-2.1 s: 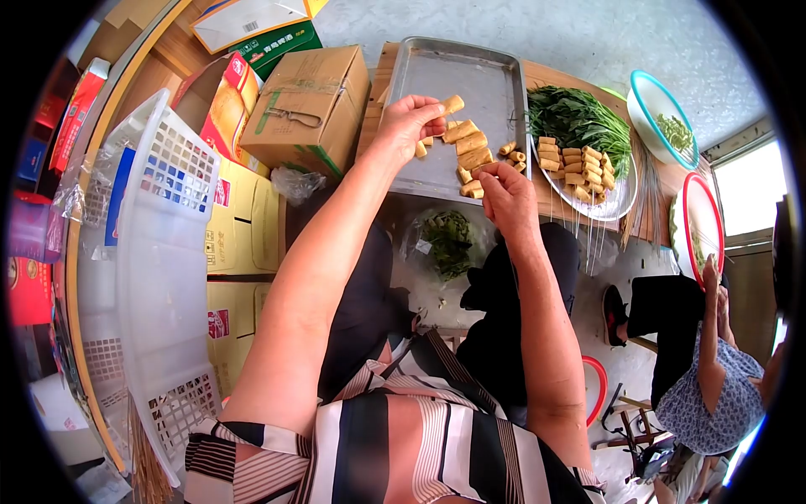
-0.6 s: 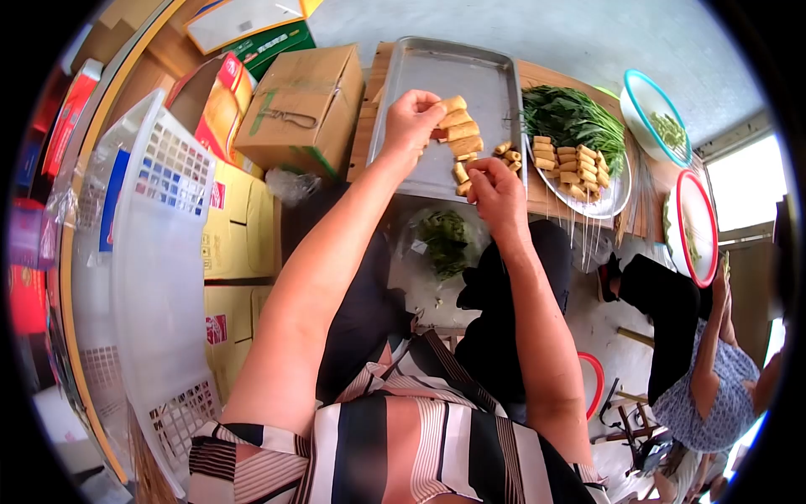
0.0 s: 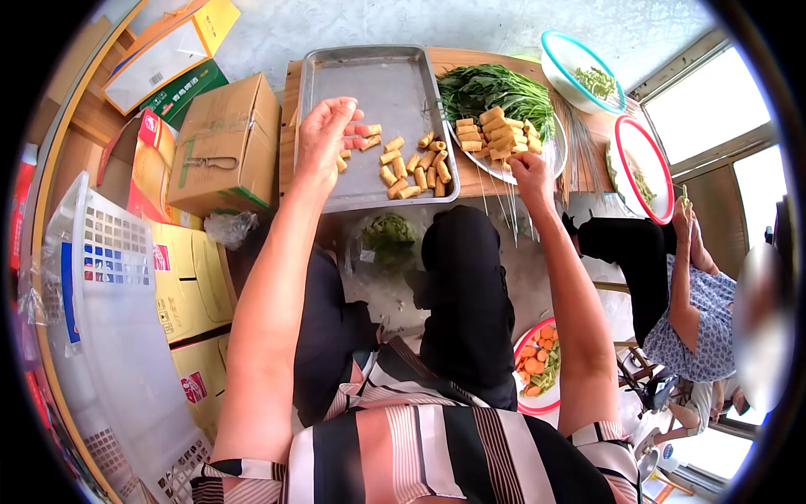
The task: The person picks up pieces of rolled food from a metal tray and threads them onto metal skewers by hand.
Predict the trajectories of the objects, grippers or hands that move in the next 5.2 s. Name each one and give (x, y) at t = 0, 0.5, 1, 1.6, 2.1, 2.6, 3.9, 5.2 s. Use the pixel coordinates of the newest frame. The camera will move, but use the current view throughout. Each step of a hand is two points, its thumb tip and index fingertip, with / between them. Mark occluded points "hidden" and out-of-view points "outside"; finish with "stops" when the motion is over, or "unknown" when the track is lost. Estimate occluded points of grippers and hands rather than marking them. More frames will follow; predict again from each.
metal skewer loaded with tofu rolls: (502, 141) (489, 139) stops
thin metal skewer: hidden hidden hidden hidden hidden hidden (416, 233) (462, 176)
left hand: (350, 102)/(356, 106) (366, 105)/(371, 110) (373, 115)/(378, 117) (411, 121)/(411, 126) (426, 131)/(426, 134) (425, 138)/(424, 139) (366, 108)/(384, 117) (399, 145)/(398, 141)
right hand: (511, 160)/(511, 160) (495, 154)/(495, 155) (569, 203)/(566, 203) (578, 193)/(578, 198) (573, 185)/(577, 188) (573, 202)/(574, 201) (392, 183)/(383, 184) (470, 142)/(457, 141)

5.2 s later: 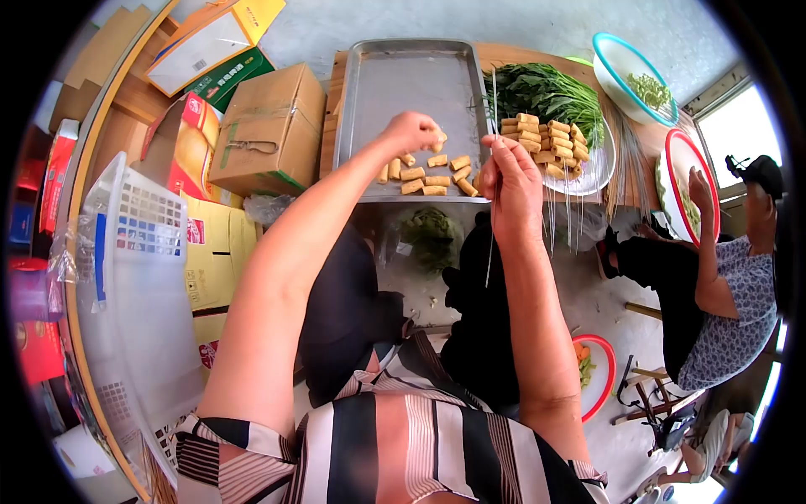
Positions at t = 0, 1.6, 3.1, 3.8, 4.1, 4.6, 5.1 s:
thin metal skewer: (492, 176) hidden (465, 185) (468, 184) (448, 179) stops
golden tofu roll: (438, 135) (400, 103) (449, 130) (450, 136) (430, 145) stops
left hand: (438, 140)/(437, 136) (387, 98)/(395, 99) (400, 151)/(402, 149) (407, 117)/(408, 116) (390, 101)/(401, 102) stops

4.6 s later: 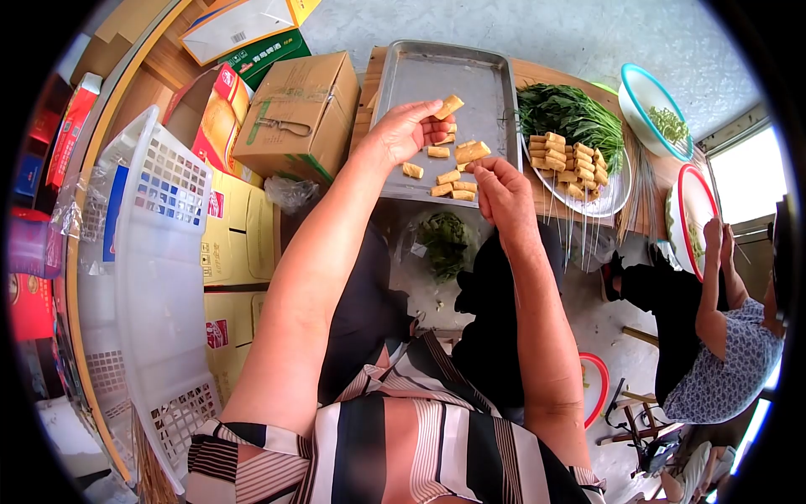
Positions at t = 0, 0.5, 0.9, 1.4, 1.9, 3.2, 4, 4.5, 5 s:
golden tofu roll: (472, 152) (472, 153) (472, 151) (486, 143) (490, 147) hidden hidden (471, 157) (473, 152)
golden tofu roll: (448, 107) (448, 108) (459, 119) (482, 129) (485, 133) hidden hidden (463, 144) (467, 139)
golden tofu roll: (412, 170) (412, 170) (412, 170) (412, 170) hidden (448, 112) (446, 109) (448, 110) (457, 114)
left hand: (438, 102)/(446, 108) (439, 103)/(445, 110) (450, 114)/(457, 120) (448, 133)/(452, 139) (409, 178)/(416, 175) (442, 111)/(439, 106) (443, 113)/(439, 104) (444, 114)/(439, 106) (451, 117)/(449, 110)
right hand: (478, 168)/(469, 172) (477, 169)/(468, 173) (479, 166)/(470, 171) (488, 156)/(480, 162) (493, 160)/(484, 164) unknown

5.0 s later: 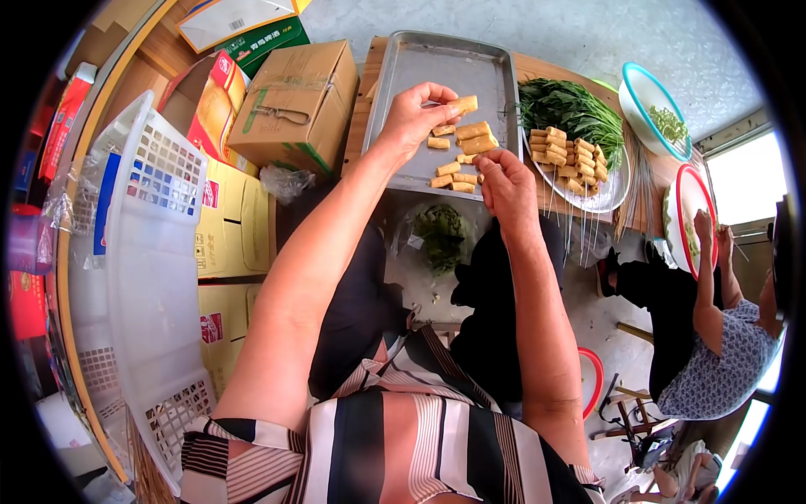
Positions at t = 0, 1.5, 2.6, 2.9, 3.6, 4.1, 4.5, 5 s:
thin metal skewer: (490, 180) (517, 192) (490, 183) (491, 183) (488, 181) (490, 177) (485, 174) (576, 181)
golden tofu roll: (479, 144) (510, 140) (473, 147) (474, 147) (476, 141) (477, 137) (473, 133) (574, 147)
golden tofu roll: (472, 130) (508, 126) (465, 134) (466, 134) (471, 128) (471, 123) (466, 120) (572, 136)
golden tofu roll: (463, 105) (508, 115) (459, 122) (459, 123) (465, 116) (466, 110) (462, 107) (571, 127)
golden tofu roll: (441, 181) hidden (446, 98) (447, 98) (464, 102) (464, 96) (462, 93) (569, 117)
left hand: (456, 107)/(454, 100) (440, 188)/(447, 185) (439, 94)/(448, 97) (439, 95)/(448, 96) (455, 100)/(465, 105) (457, 91)/(466, 100) (453, 90)/(459, 97) (459, 82)/(469, 96)
right hand: (482, 159)/(476, 166) (515, 152)/(503, 156) (481, 167)/(471, 167) (480, 168)/(471, 167) (480, 163)/(474, 169) (481, 158)/(474, 164) (477, 153)/(471, 158) (577, 163)/(576, 164)

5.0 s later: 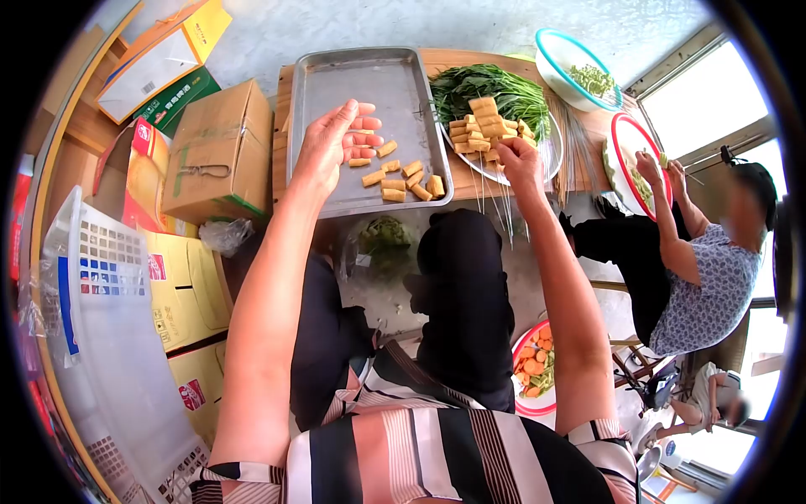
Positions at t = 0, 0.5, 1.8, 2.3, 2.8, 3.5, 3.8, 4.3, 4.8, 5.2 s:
thin metal skewer: hidden hidden hidden (547, 215) (368, 236) (441, 167) (445, 164) (444, 173) (442, 175) (425, 185)
golden tofu roll: hidden hidden hidden hidden hidden hidden hidden hidden (391, 169) (357, 108)
left hand: (353, 102)/(369, 112) (368, 102)/(383, 115) (404, 116)/(410, 125) (371, 102)/(385, 108) (324, 104)/(348, 113) (357, 140)/(343, 130) (391, 157)/(384, 145) (368, 185)/(369, 178) (396, 183)/(386, 181) (347, 106)/(351, 102)
right hand: (499, 146)/(498, 147) (505, 154)/(509, 154) (567, 199)/(567, 202) (550, 206)/(544, 210) (381, 233)/(371, 239) (442, 135)/(428, 136) (447, 131)/(434, 132) (446, 138)/(434, 137) (443, 139)/(431, 138) (410, 154)/(392, 153)

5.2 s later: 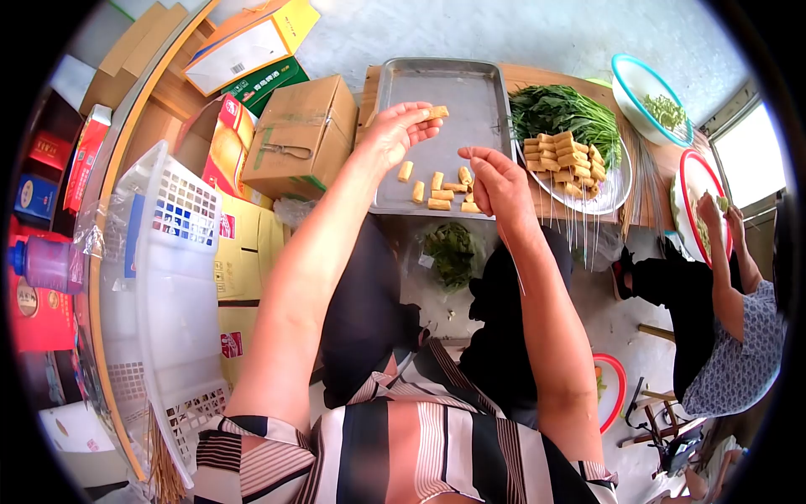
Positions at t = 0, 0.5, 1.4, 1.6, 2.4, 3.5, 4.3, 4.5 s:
thin metal skewer: (489, 192) (473, 189) (474, 189) (475, 188) (475, 187) (495, 187) (470, 185) (470, 186)
golden tofu roll: (435, 113) (428, 107) (433, 109) (440, 110) (443, 112) (482, 139) (450, 153) (450, 153)
golden tofu roll: (418, 192) (418, 192) (418, 192) (418, 192) (418, 192) hidden (419, 115) (420, 117)
left hand: (425, 110)/(430, 107) (416, 106)/(422, 108) (422, 108)/(427, 106) (429, 112)/(432, 110) (433, 114)/(429, 110) (411, 191)/(414, 186) (416, 114)/(424, 114) (416, 114)/(424, 115)
right hand: (477, 160)/(462, 158) (460, 164)/(446, 161) (461, 163)/(448, 159) (462, 161)/(448, 158) (461, 159)/(450, 156) (487, 150)/(476, 155) (458, 169)/(450, 173) unknown

